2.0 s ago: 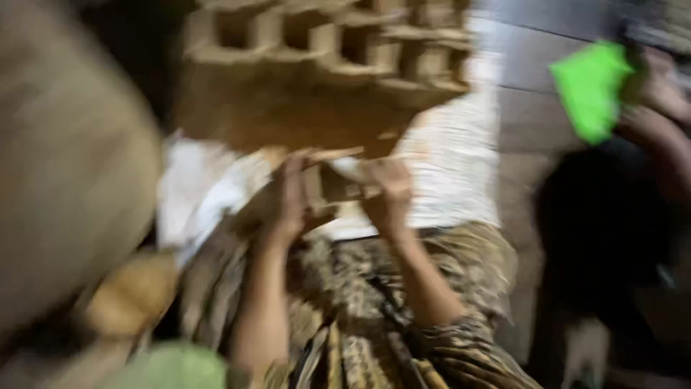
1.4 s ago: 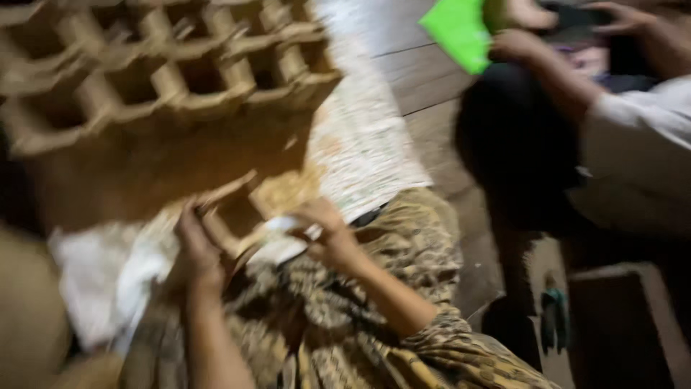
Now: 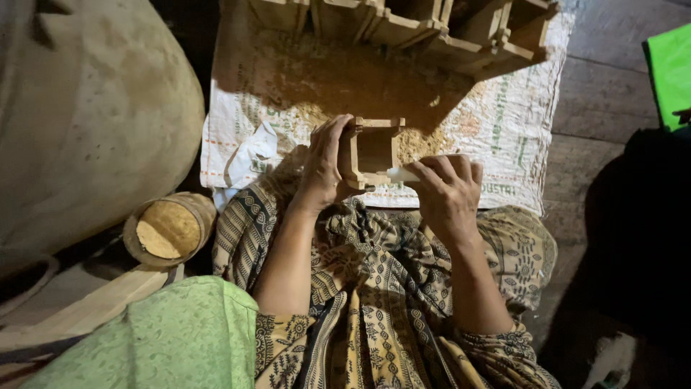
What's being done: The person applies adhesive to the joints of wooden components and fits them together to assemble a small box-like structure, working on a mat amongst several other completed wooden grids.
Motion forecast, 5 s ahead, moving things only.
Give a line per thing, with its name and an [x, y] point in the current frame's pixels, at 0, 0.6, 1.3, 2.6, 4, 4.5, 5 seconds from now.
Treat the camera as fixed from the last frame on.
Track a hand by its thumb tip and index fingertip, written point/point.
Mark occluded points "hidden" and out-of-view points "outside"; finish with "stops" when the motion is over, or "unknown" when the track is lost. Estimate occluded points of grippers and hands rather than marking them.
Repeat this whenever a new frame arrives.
tapered wooden box: [373, 151] [376, 161] [376, 164] [365, 157] outside outside outside
small white glue bottle: [403, 174] [400, 186] [396, 189] [424, 178] [452, 183] [463, 173] [461, 179]
left hand: [368, 179]/[345, 121] [380, 186]/[358, 125] [379, 185]/[363, 127] [371, 179]/[350, 122] outside unknown
right hand: [407, 179]/[408, 168] [410, 187]/[407, 179] [403, 190]/[401, 184] [432, 183]/[437, 178] [448, 182]/[463, 171] [455, 175]/[464, 172] [455, 180]/[470, 166]

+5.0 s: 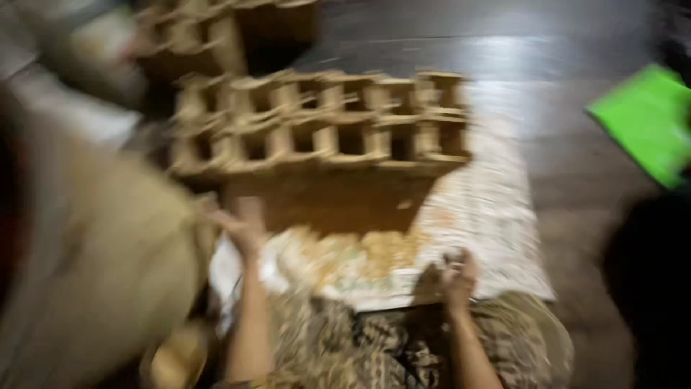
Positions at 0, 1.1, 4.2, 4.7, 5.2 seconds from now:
small white glue bottle: [453, 263] [446, 249] [437, 254] stops
left hand: [240, 197]/[210, 192] [194, 173]/[179, 176] [253, 213]/[231, 200] [252, 214]/[241, 213] [246, 216]/[227, 203]

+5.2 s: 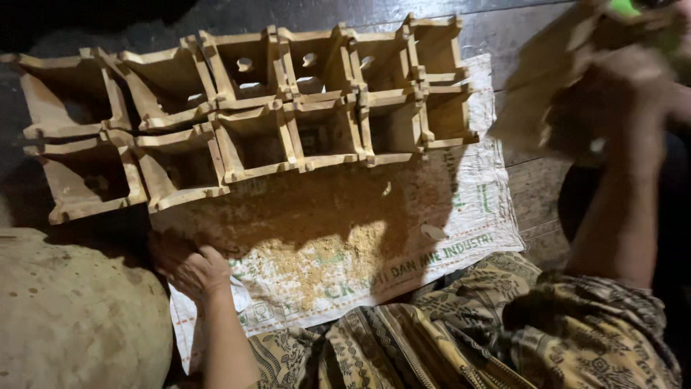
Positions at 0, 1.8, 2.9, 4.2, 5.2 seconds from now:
tapered wooden box: [588, 43] hidden [497, 75] stops
tapered wooden box: [545, 108] hidden [501, 130] stops
tapered wooden box: hidden outside [518, 240] [454, 191] [468, 197]
tapered wooden box: hidden outside [622, 214] [520, 184] [508, 186]
left hand: [195, 243]/[162, 233] [194, 232]/[169, 230] [203, 244]/[162, 236] [194, 238]/[154, 242] [374, 317]/[365, 297]
right hand: [602, 73]/[608, 78] outside [593, 227]/[649, 182] [481, 190]/[503, 165] [452, 219]/[453, 220]

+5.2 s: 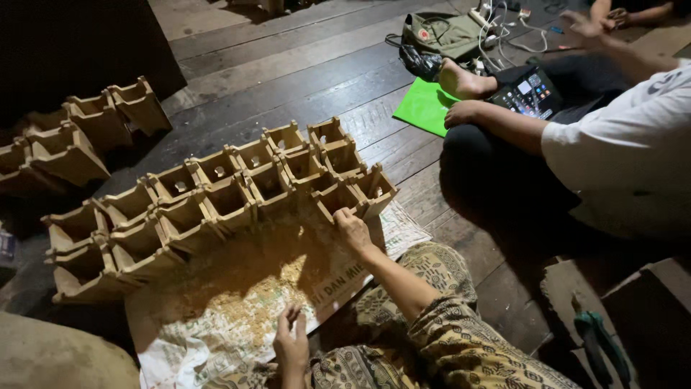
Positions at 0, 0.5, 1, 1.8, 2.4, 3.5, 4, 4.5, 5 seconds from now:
tapered wooden box: [338, 203] [326, 226] [296, 310] [180, 339] [186, 329] [264, 297] [260, 308] [270, 313] [265, 311]
left hand: [302, 316]/[293, 304] [301, 317]/[267, 311] [300, 346]/[293, 332] [179, 343]/[176, 347] [176, 344]/[185, 348] [271, 311]/[260, 306] [251, 310]/[248, 315] [259, 327]/[257, 327] [256, 319]/[256, 328]
right hand: [338, 223]/[337, 222] [336, 253]/[339, 253] [331, 313]/[288, 301] [247, 355]/[227, 329] [251, 297]/[244, 295] [294, 263]/[295, 262] [294, 264]/[295, 264] [286, 280]/[286, 268] [279, 296]/[278, 269]

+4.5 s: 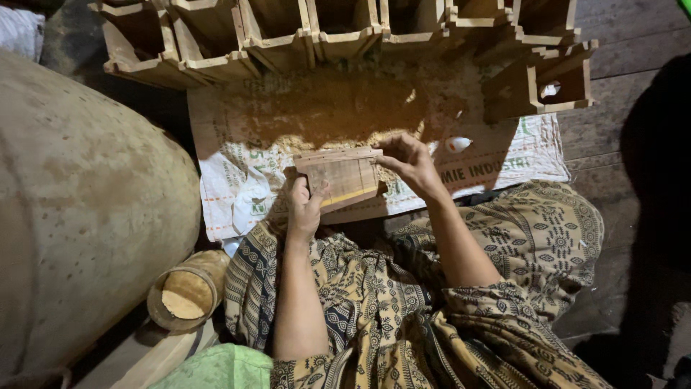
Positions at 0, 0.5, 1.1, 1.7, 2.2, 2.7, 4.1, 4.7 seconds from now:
right hand: [376, 161]/[381, 144] [360, 174]/[371, 141] [382, 159]/[378, 144] [372, 145]/[375, 127] [388, 142]/[392, 141] [359, 158]/[364, 143] [386, 143]/[385, 137] [373, 134]/[372, 126]

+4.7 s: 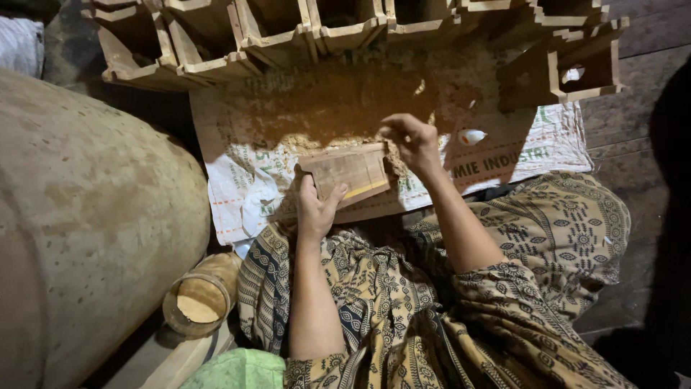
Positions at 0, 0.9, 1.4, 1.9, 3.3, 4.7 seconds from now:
right hand: [382, 131]/[381, 123] [409, 137]/[396, 117] [426, 125]/[421, 112] [398, 148]/[395, 141] [368, 133]/[369, 125] [351, 151]/[359, 137]

